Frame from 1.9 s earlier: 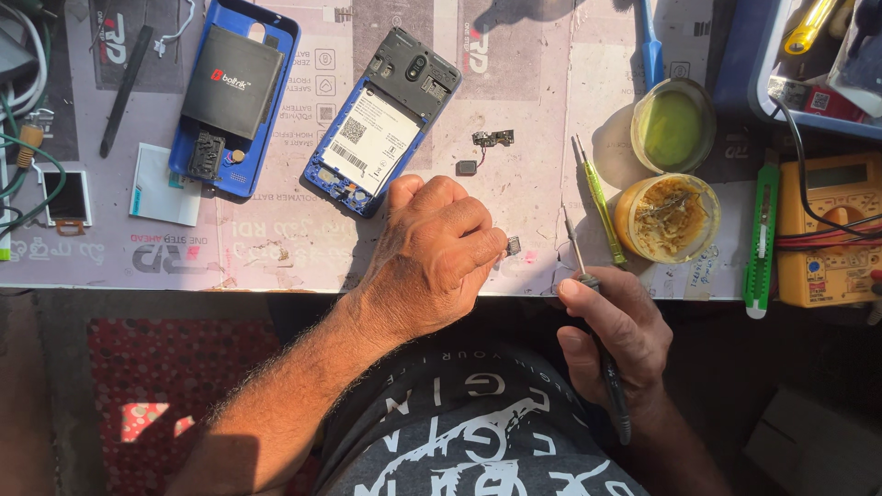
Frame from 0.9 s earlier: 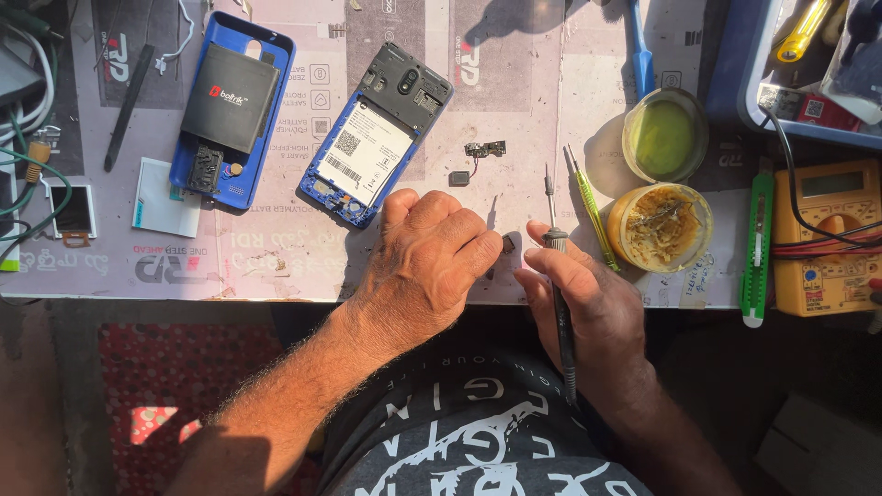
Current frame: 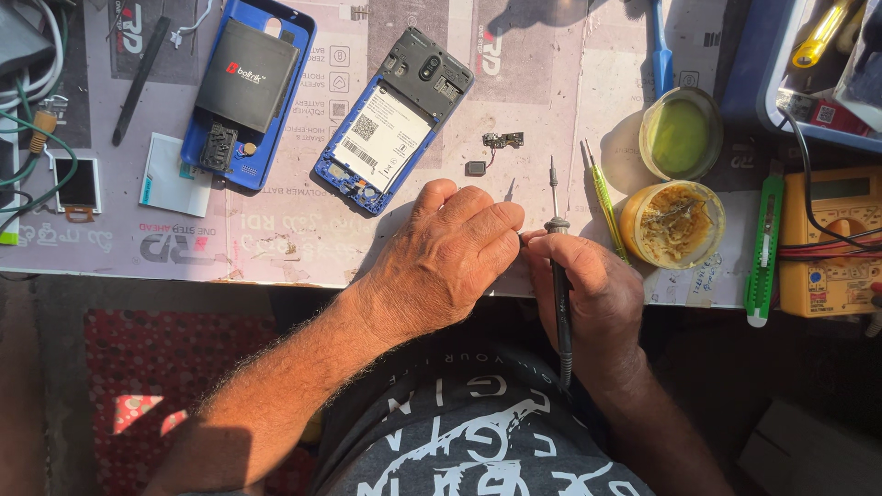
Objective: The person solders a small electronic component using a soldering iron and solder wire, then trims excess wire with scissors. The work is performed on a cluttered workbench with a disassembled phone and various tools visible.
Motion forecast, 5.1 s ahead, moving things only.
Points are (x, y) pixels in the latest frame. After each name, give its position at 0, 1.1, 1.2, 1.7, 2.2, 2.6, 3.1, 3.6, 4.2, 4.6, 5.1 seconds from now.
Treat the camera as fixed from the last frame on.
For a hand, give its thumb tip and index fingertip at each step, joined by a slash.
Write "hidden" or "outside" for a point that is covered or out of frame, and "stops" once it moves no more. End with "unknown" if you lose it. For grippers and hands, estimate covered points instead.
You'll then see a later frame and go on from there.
soldering iron: (558, 262) (554, 245) (550, 245) (550, 241) (549, 243) (571, 243) (584, 338) (582, 322) stops
left hand: (505, 258)/(511, 244) (493, 236)/(505, 233) (490, 235)/(505, 231) (498, 239)/(506, 227) (497, 241)/(502, 231) stops
right hand: (530, 247)/(549, 244) (522, 249)/(533, 217) (520, 248)/(530, 216) (518, 241)/(527, 216) (517, 241)/(526, 213) (529, 252)/(559, 227) (558, 322)/(580, 309) (554, 304)/(566, 294) stops

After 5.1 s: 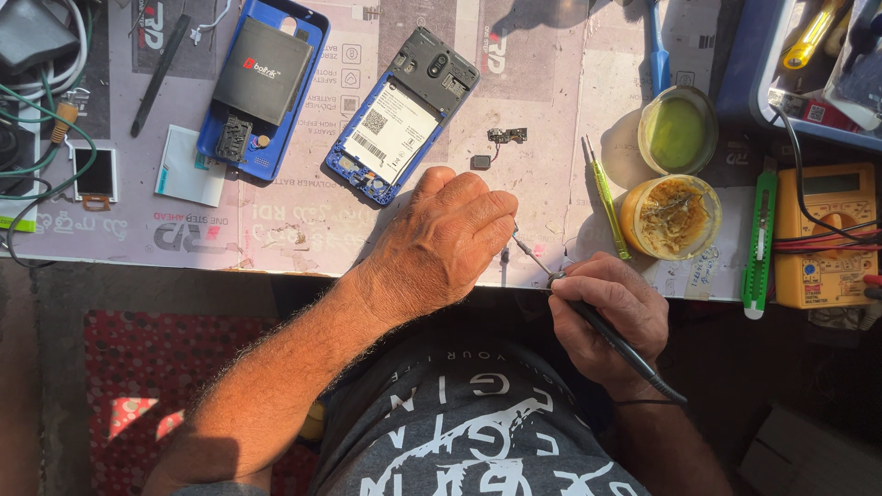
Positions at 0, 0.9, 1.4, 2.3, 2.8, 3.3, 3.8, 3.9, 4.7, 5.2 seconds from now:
soldering iron: (580, 309) (583, 309) (586, 310) (596, 317) (754, 418) outside outside outside outside hidden
small speaker with loose thin wires: (514, 227) (516, 226) (517, 226) (519, 225) (533, 223) (515, 202) (511, 186) (512, 189) (536, 206) (532, 217)
left hand: (496, 240)/(503, 230) (496, 240)/(504, 230) (499, 236)/(507, 228) (499, 234)/(509, 224) (509, 232)/(529, 223) (495, 215)/(513, 199) (487, 204)/(505, 187) (490, 206)/(505, 189) (509, 223)/(532, 212) (495, 228)/(527, 198)
right hand: (550, 292)/(564, 282) (552, 293)/(563, 282) (555, 292)/(567, 283) (572, 298)/(582, 285) (636, 386)/(690, 392) outside outside outside unknown

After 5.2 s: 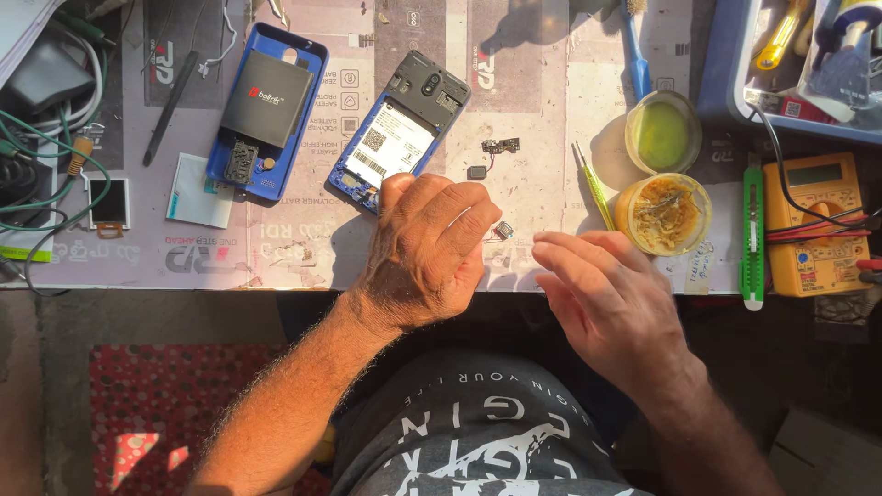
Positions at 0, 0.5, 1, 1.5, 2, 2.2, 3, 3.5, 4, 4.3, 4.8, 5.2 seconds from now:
small speaker with loose thin wires: (503, 230) (508, 237) (515, 240) (523, 263) (516, 256) (514, 254) (514, 251) (512, 249) (513, 254) (510, 257) (507, 259) (494, 245)
left hand: (471, 244)/(495, 212) (470, 254)/(475, 216) (496, 257)/(480, 239) (505, 253)/(497, 246) (506, 253)/(501, 252) (504, 248)/(502, 253) (504, 245)/(504, 249) (500, 244)/(501, 247) (492, 245)/(494, 243) (489, 243)/(490, 243) (487, 243)/(484, 244) (480, 233)/(478, 231)
right hand: (541, 278)/(541, 248) (520, 253)/(507, 216) (521, 252)/(514, 232) (560, 263)/(561, 223) (531, 258)/(538, 225) (531, 255)/(538, 224) (528, 255)/(542, 223) (525, 253)/(539, 222) (524, 256)/(538, 227) (521, 261)/(534, 232) (513, 262)/(529, 235) (543, 200)/(542, 164)

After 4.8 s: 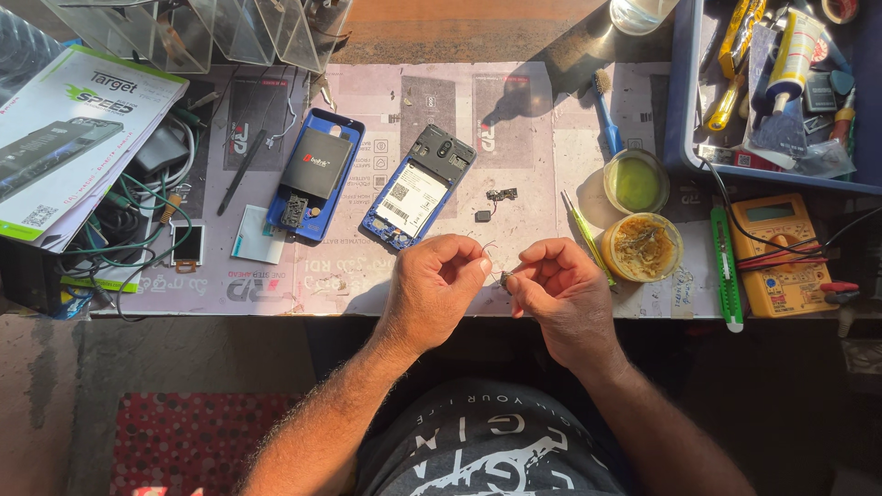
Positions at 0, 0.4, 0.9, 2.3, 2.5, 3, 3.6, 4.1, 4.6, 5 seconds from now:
small speaker with loose thin wires: (504, 278) (492, 265) (492, 262) (492, 266) (487, 269) hidden hidden hidden hidden hidden
small black circuit board with attached speaker: (502, 194) (502, 194) (510, 219) hidden hidden (477, 261) (495, 267) (492, 268) (500, 269) (497, 229)
left hand: (487, 263)/(484, 265) (481, 256)/(479, 254) (481, 254)/(476, 256) (485, 251)/(482, 250) (479, 248)/(478, 249) (458, 239)/(456, 237) (462, 249)/(470, 249) (479, 275)/(484, 258) (488, 278)/(486, 269) (472, 269)/(470, 253)
right hand: (510, 282)/(522, 260) (530, 228)/(527, 199) (519, 229)/(522, 218) (509, 275)/(503, 239) (491, 284)/(488, 251) (494, 282)/(495, 268) (505, 286)/(488, 282) (506, 272)/(488, 280) (512, 263)/(495, 273) (500, 238)/(507, 228)

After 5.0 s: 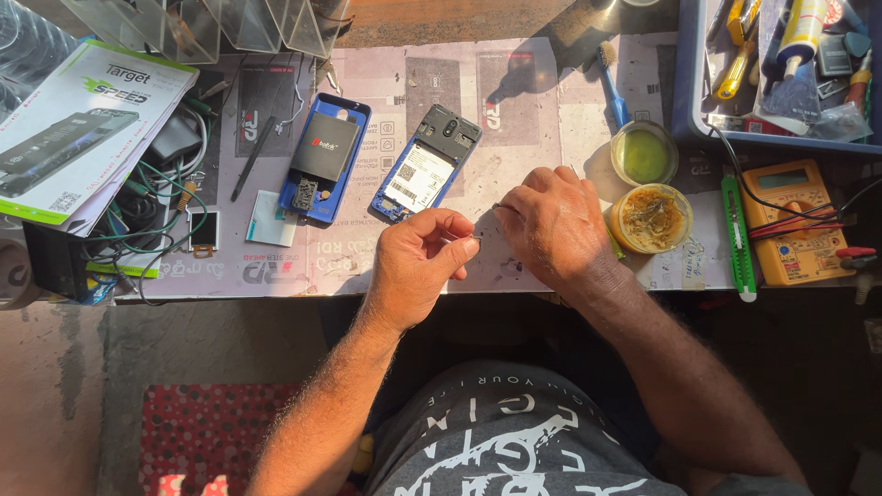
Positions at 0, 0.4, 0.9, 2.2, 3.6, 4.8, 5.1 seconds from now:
small black circuit board with attached speaker: (498, 207) (527, 194) stops
left hand: (474, 246)/(472, 231) (491, 261)/(485, 234) (489, 244)/(492, 242) (490, 255)/(492, 257) (488, 252)/(488, 255) (485, 250)/(483, 246) (482, 241)/(481, 232)
right hand: (501, 215)/(507, 205) (502, 282)/(505, 242) (508, 278)/(508, 252) (501, 275)/(505, 255) stops

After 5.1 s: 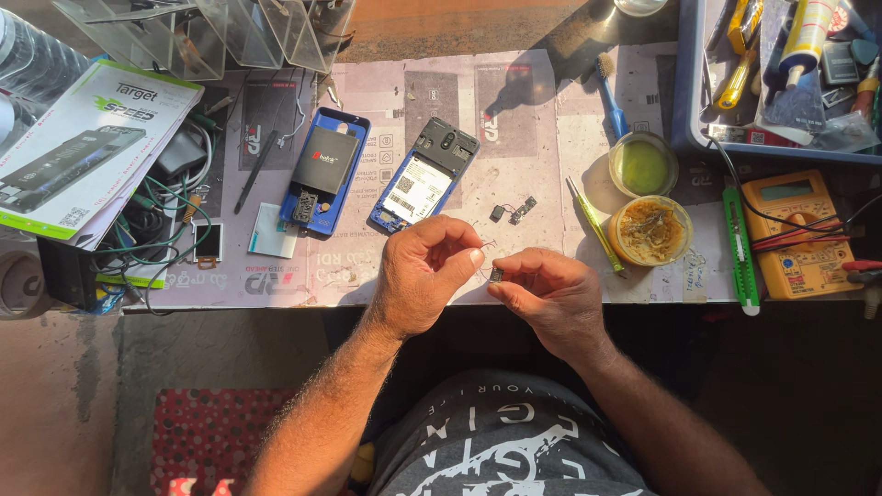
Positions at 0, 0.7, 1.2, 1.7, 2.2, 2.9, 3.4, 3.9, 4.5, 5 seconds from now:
left hand: (476, 258)/(475, 248) (482, 254)/(484, 254) (491, 256)/(493, 259) (489, 256)/(498, 257) (491, 248)/(499, 251) (489, 253)/(495, 254) (491, 254)/(498, 257) (501, 248)/(507, 251) (528, 228)/(534, 221) (537, 221)/(545, 215)
right hand: (495, 292)/(496, 272) (496, 285)/(506, 240) (501, 257)/(507, 244) (503, 253)/(511, 246) (522, 296)/(542, 279) (722, 316)/(743, 302) (743, 273)/(761, 255) (562, 292)/(587, 287) (297, 429)/(256, 403) (269, 424)/(229, 408)

